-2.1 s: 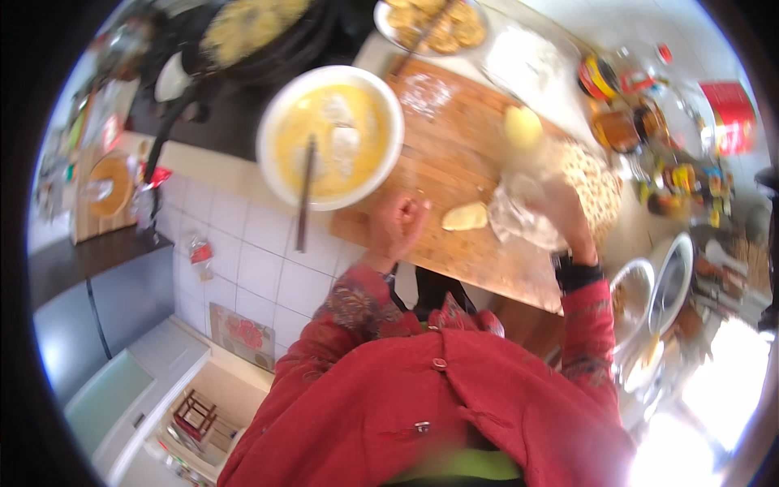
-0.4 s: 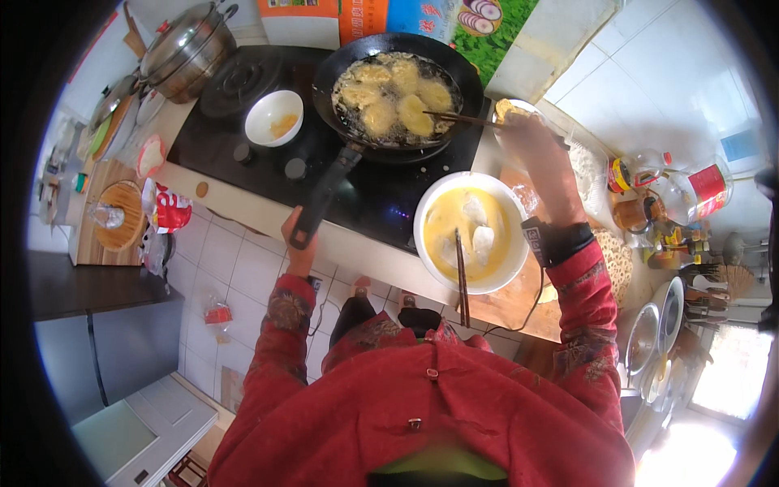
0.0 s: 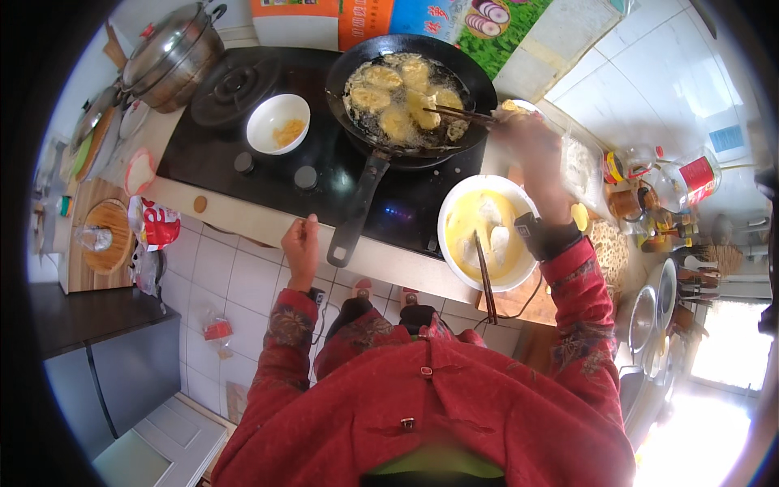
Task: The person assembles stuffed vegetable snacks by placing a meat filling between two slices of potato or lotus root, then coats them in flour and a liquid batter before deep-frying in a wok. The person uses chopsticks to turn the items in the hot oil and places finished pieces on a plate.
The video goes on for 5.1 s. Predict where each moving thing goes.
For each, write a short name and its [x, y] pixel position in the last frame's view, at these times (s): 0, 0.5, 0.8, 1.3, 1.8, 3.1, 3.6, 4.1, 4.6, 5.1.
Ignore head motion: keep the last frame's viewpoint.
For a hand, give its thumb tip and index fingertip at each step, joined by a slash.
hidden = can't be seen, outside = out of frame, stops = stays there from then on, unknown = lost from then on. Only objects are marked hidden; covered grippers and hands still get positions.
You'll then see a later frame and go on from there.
dark wooden frying chopsticks: [475, 117] [427, 160] [422, 142] [455, 124] [465, 122] [518, 68] [465, 70] [434, 70] [395, 110] [389, 78]
battered vegetable fritter: [448, 101] [448, 101] [448, 101] [448, 101] [438, 89] [387, 62] stops
battered vegetable fritter: [415, 73] [415, 73] [415, 73] [415, 73] [415, 73] [415, 73] [415, 73] [400, 67] [359, 62] [359, 62]
left hand: [313, 216]/[315, 231] [318, 220]/[316, 233] [319, 220]/[317, 233] [320, 222]/[318, 232] [319, 224]/[317, 235] [322, 223]/[317, 236] stops
right hand: [505, 125]/[497, 118] [452, 189]/[435, 168] [423, 142]/[418, 134] [497, 122]/[487, 119] [481, 156]/[461, 140] [531, 58]/[518, 64] [495, 66]/[491, 62] [439, 70]/[440, 71] [414, 131]/[396, 117] [422, 73]/[413, 71]

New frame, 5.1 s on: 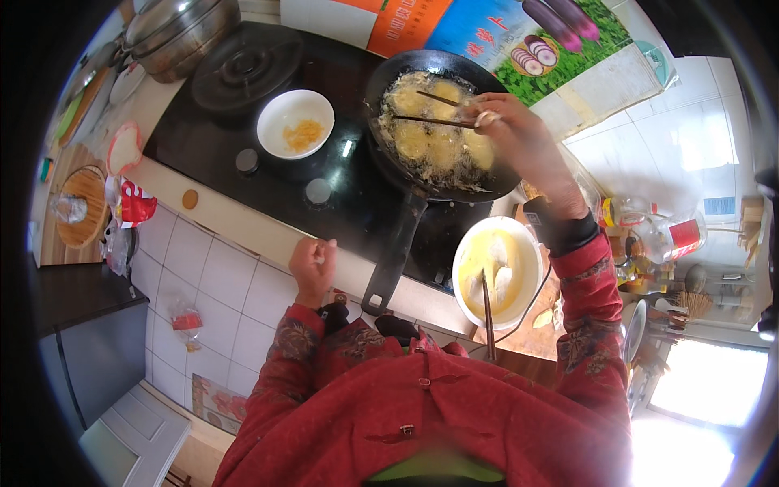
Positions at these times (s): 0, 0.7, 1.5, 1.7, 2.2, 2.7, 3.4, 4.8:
dark wooden frying chopsticks: [453, 114] [470, 94] [486, 166] [480, 147] [477, 160] [508, 126] [539, 187] [537, 196]
battered vegetable fritter: [443, 149] [443, 149] [443, 149] [412, 138] [409, 125] [409, 125] [409, 125] hidden
battered vegetable fritter: [410, 101] [411, 82] [441, 92] [441, 92] [441, 92] hidden hidden hidden
left hand: [333, 242]/[325, 251] [333, 244]/[325, 253] [332, 242]/[324, 249] [332, 241]/[324, 249] [333, 242]/[325, 250] [324, 235]/[320, 244] [304, 189]/[299, 181] [393, 298]/[394, 308]
right hand: [483, 117]/[472, 110] [504, 98]/[492, 93] [524, 162]/[509, 163] [515, 151]/[502, 148] [481, 178]/[471, 166] [550, 120]/[537, 117] [563, 195]/[554, 181] [538, 217]/[541, 198]

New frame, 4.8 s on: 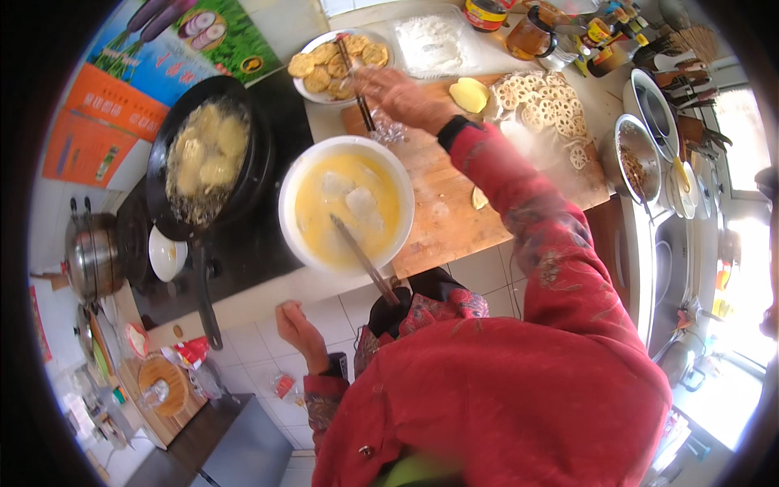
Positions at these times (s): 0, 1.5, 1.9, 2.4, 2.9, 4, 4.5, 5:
left hand: [286, 302]/[299, 306] [460, 111]/[450, 102] [472, 95]/[442, 83] [463, 95]/[440, 81] [455, 101]/[450, 96] [683, 180]/[677, 150] [674, 182]/[665, 177] [703, 180]/[700, 178]
right hand: [382, 96]/[359, 80] [562, 218]/[562, 216] [573, 226]/[569, 226] [556, 218]/[554, 216] [562, 216]/[560, 212] [707, 191]/[685, 163] [692, 189]/[668, 161] [689, 218]/[689, 184]

